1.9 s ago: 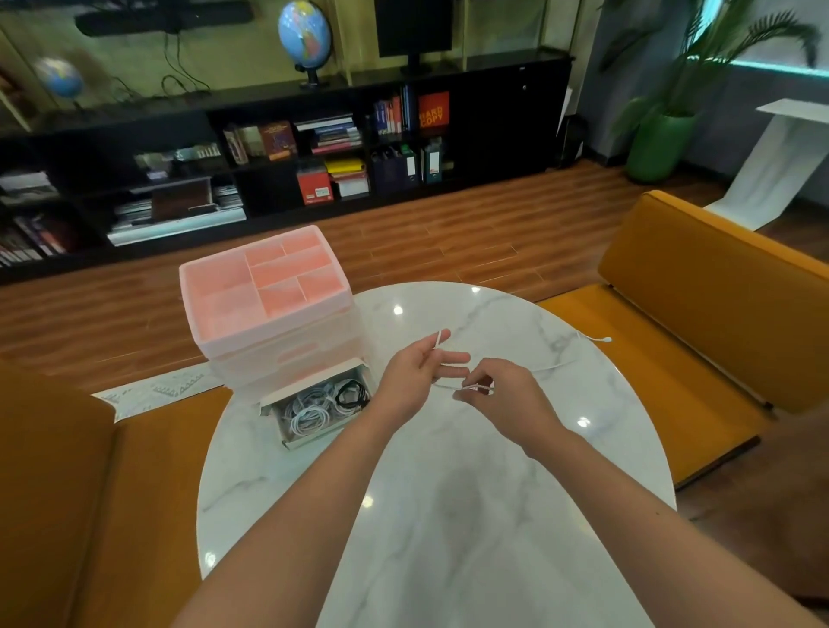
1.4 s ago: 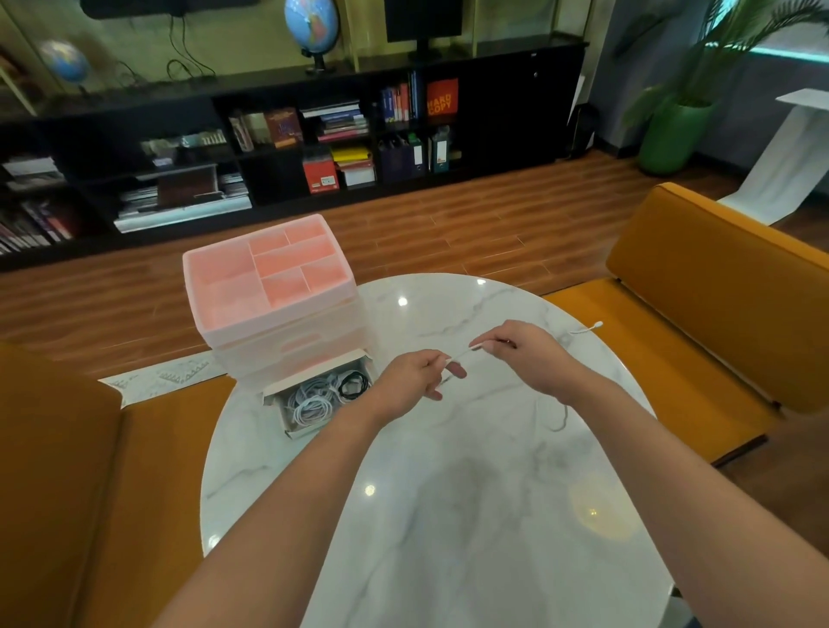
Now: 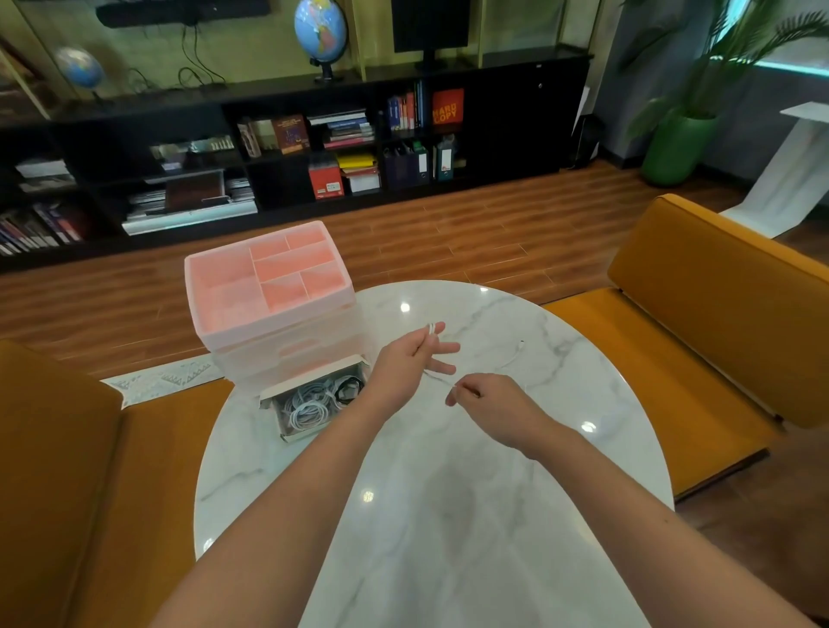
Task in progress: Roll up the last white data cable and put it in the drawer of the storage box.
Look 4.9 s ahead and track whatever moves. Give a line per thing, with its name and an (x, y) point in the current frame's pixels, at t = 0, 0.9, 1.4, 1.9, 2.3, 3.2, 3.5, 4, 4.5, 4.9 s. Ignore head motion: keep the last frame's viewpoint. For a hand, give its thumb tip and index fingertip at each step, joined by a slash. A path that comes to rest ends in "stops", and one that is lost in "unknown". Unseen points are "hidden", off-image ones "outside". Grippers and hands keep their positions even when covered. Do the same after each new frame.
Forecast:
white USB data cable: (435, 365) (447, 349) (438, 333) (451, 335) (452, 358) (461, 337) (447, 342) (456, 374) (464, 373) (455, 358)
left hand: (434, 329)/(452, 338) (449, 336)/(479, 337) (428, 305)/(452, 300) (456, 321)/(465, 310) (442, 367)/(451, 360) (444, 315)/(470, 316) (438, 306)/(458, 304) (459, 358)/(468, 360) (456, 346)/(456, 371) (439, 330)/(443, 352)
right hand: (460, 384)/(449, 404) (490, 311)/(487, 324) (482, 356)/(466, 347) (462, 370)/(457, 380) (486, 358)/(486, 361) (492, 358)/(473, 362) (467, 382)/(454, 377) (478, 378)/(473, 392) (505, 340)/(486, 339) (508, 346)/(504, 350)

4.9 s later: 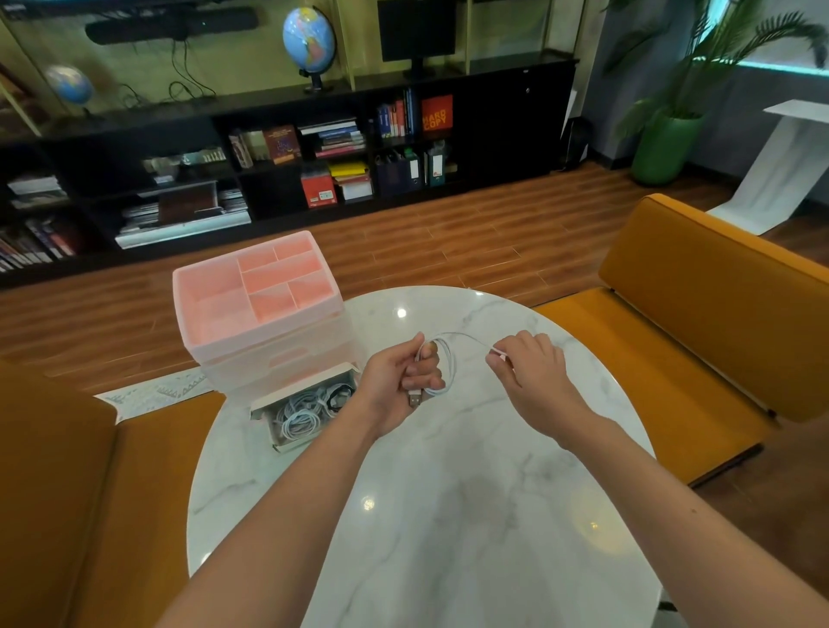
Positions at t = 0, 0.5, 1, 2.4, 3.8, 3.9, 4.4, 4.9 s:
white USB data cable: (440, 364) (444, 371) (451, 379) (426, 349) (471, 363) (470, 362) (461, 364) (446, 348)
left hand: (423, 336)/(427, 358) (431, 338)/(438, 360) (441, 346)/(449, 374) (404, 321)/(421, 347) (452, 340)/(466, 356) (455, 338)/(470, 354) (441, 344)/(457, 356) (423, 324)/(443, 332)
right hand: (493, 350)/(490, 354) (515, 353)/(494, 361) (489, 358)/(475, 356) (497, 373)/(483, 360) (480, 376)/(468, 364) (483, 376)/(468, 363) (461, 384)/(456, 374) (461, 422)/(454, 411)

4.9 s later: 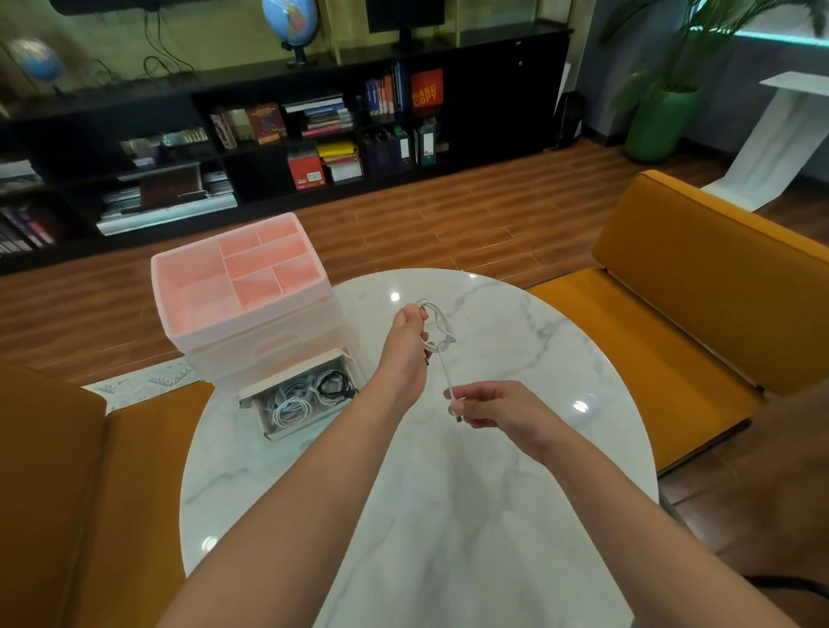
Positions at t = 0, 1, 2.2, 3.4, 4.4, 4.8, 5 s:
white USB data cable: (437, 331) (442, 340) (459, 362) (442, 350) (459, 344) (459, 345) (459, 354)
left hand: (413, 308)/(433, 316) (419, 314)/(443, 324) (449, 339)/(461, 349) (445, 343)/(440, 346) (454, 351)/(459, 347) (447, 349)/(446, 379) (450, 353)/(447, 392)
right hand: (452, 406)/(446, 396) (443, 371)/(437, 349) (473, 363)/(473, 360) (463, 364)/(461, 359) (472, 341)/(474, 343) (474, 344)/(475, 348) (472, 351)/(473, 356)

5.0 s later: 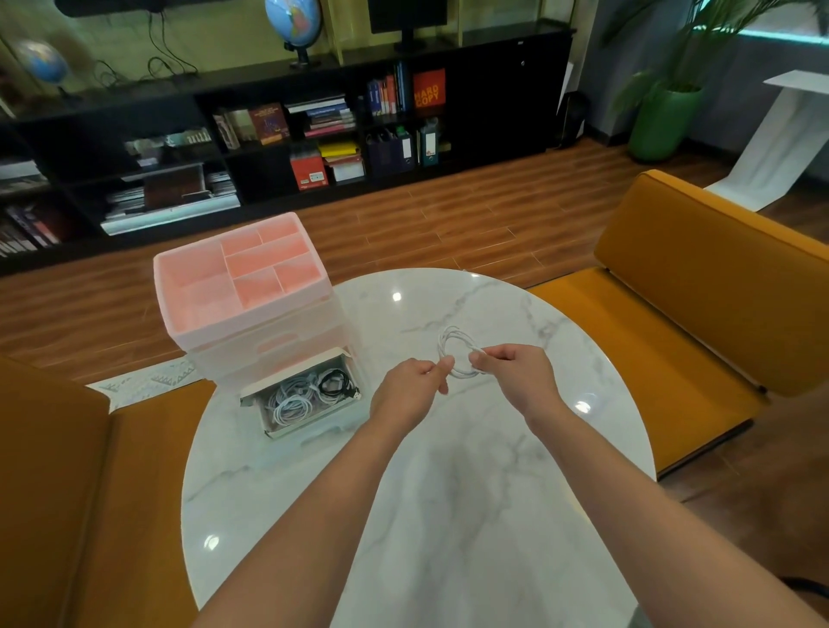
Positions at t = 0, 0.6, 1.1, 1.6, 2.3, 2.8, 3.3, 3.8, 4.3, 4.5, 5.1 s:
white USB data cable: (459, 352) (457, 354) (451, 349) (451, 354) (443, 357) (434, 356) (443, 350) (456, 350) (465, 348) (459, 346) (460, 357)
left hand: (450, 352)/(447, 391) (452, 363)/(459, 366) (444, 354)/(428, 379) (447, 357)/(436, 367) (443, 366)/(434, 341) (426, 329)/(428, 342) (437, 348)/(440, 352) (446, 345)/(446, 347) (454, 338)/(458, 339) (449, 339)/(451, 341) (466, 321)/(461, 332)
right hand: (472, 350)/(473, 355) (469, 353)/(470, 358) (466, 348)/(468, 352) (464, 347)/(468, 356) (479, 353)/(469, 340) (477, 350)/(461, 347) (485, 339)/(480, 332) (477, 348)/(474, 339) (468, 358)/(469, 342) (469, 356)/(467, 347) (470, 342)/(463, 333)

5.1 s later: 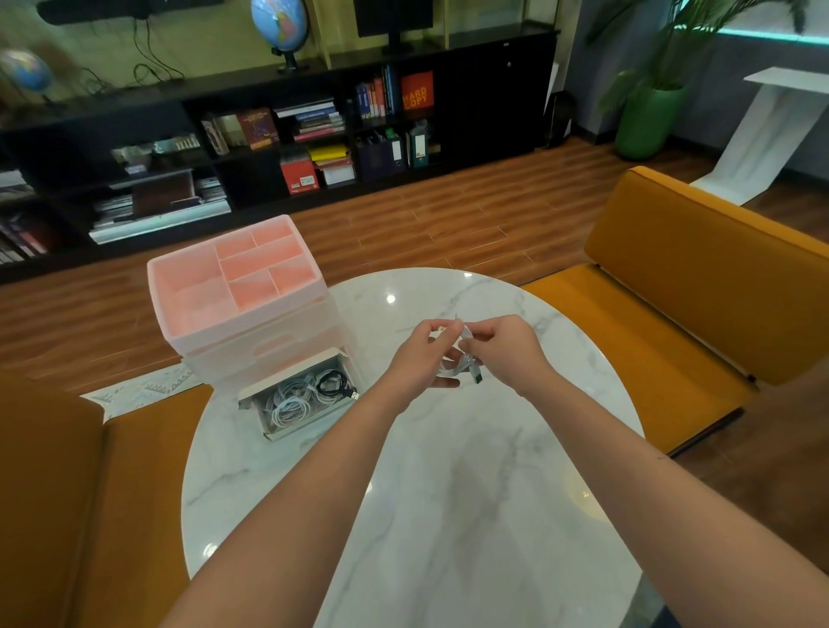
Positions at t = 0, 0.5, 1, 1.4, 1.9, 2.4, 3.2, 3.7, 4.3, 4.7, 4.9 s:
white USB data cable: (456, 352) (435, 337) (437, 339) (442, 354) (447, 354) (447, 365) (378, 415) (306, 420) (281, 394) stops
left hand: (460, 317)/(456, 328) (421, 308)/(428, 320) (418, 309)/(435, 325) (445, 317)/(431, 322) (444, 322)/(452, 327) (430, 330)/(439, 350) (378, 400)/(370, 381) (320, 409)/(306, 402) (286, 398)/(273, 399) stops
right hand: (465, 337)/(458, 329) (449, 344)/(456, 358) (455, 345)/(464, 351) (456, 343)/(462, 348) (465, 338)/(465, 331) (464, 348)/(462, 340) (383, 398)/(384, 380) (328, 407)/(333, 399) (307, 388)/(313, 381) (311, 380)/(313, 382) (303, 390)/(308, 380)

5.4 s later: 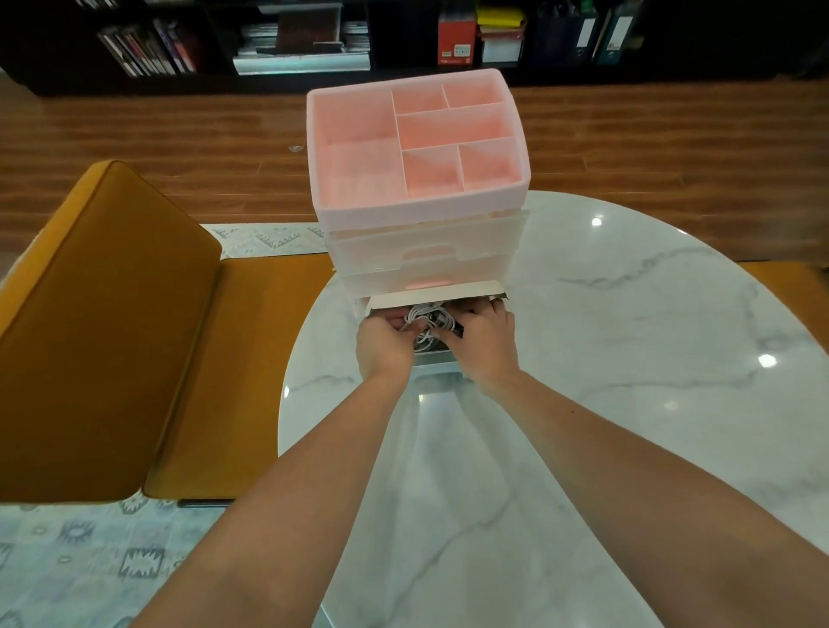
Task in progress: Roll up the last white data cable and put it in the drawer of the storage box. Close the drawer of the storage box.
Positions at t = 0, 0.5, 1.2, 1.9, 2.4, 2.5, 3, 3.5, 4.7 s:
white USB data cable: (429, 326) (435, 347) stops
left hand: (422, 319)/(414, 318) (397, 322)/(388, 320) (416, 323)/(389, 297) (424, 314)/(391, 290) (424, 325)/(392, 300) (424, 325)/(390, 299) (403, 325)/(375, 300) (414, 340)/(380, 317) (399, 334)/(378, 302)
right hand: (434, 328)/(447, 307) (506, 328)/(497, 320) (505, 344)/(502, 324) (481, 324)/(487, 328) (490, 326)/(490, 331) (495, 328)/(503, 324) (492, 317)/(497, 295) (499, 324)/(494, 308) (492, 323)/(482, 302)

